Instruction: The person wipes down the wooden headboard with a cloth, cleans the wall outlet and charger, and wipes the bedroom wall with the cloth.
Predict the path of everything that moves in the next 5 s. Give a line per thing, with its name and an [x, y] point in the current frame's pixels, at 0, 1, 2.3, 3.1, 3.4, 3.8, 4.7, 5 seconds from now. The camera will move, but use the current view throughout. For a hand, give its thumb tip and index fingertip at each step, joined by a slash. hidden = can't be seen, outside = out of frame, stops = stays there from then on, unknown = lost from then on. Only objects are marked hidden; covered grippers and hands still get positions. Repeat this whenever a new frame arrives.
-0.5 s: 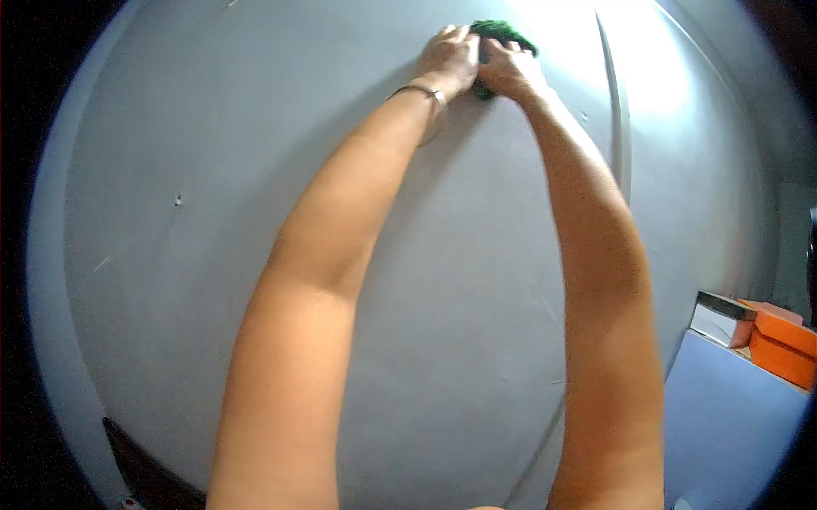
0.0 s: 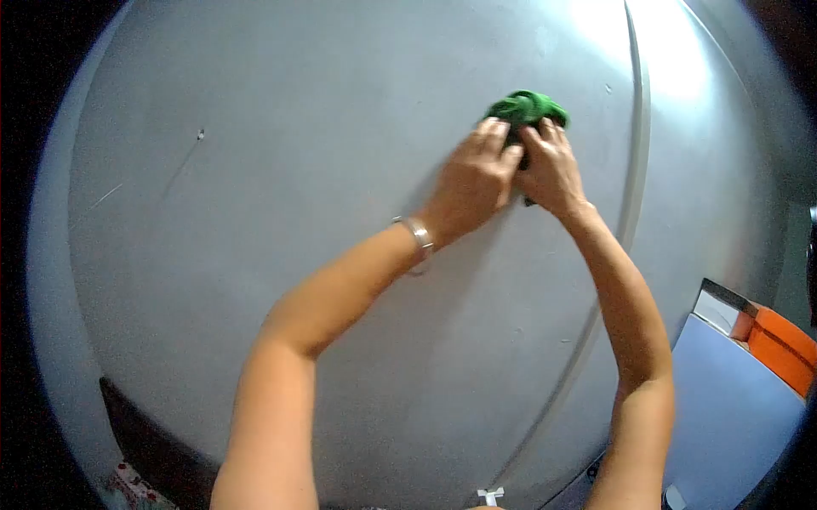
green cleaning cloth: [527, 121] [594, 255] [645, 121] [643, 97] [654, 212] [622, 378] [630, 335] [659, 278]
left hand: [502, 163]/[511, 143] [576, 256]/[591, 246] [645, 166]/[641, 142] [651, 146]/[649, 130] [656, 160]/[647, 145] [664, 330]/[654, 325] [582, 367]/[588, 359] [608, 365]/[616, 356]
right hand: [507, 157]/[516, 125] [587, 267]/[595, 222] [644, 126]/[655, 113] [642, 102]/[647, 90] [652, 186]/[653, 171] [626, 356]/[626, 339] [626, 342]/[646, 324] [668, 282]/[676, 266]

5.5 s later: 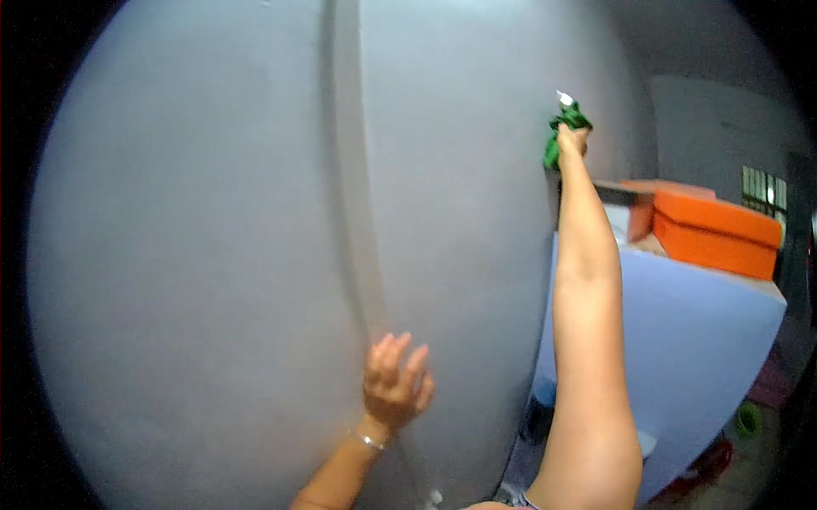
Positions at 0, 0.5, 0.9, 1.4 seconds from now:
green cleaning cloth: [566, 130] [384, 32] [426, 406] [426, 509]
left hand: [419, 369]/[421, 351] [419, 377]/[416, 355] [424, 436]/[425, 417] [414, 489]/[410, 480]
right hand: [558, 124]/[575, 122] [395, 40]/[387, 19] [418, 428]/[423, 409] [421, 499]/[422, 483]

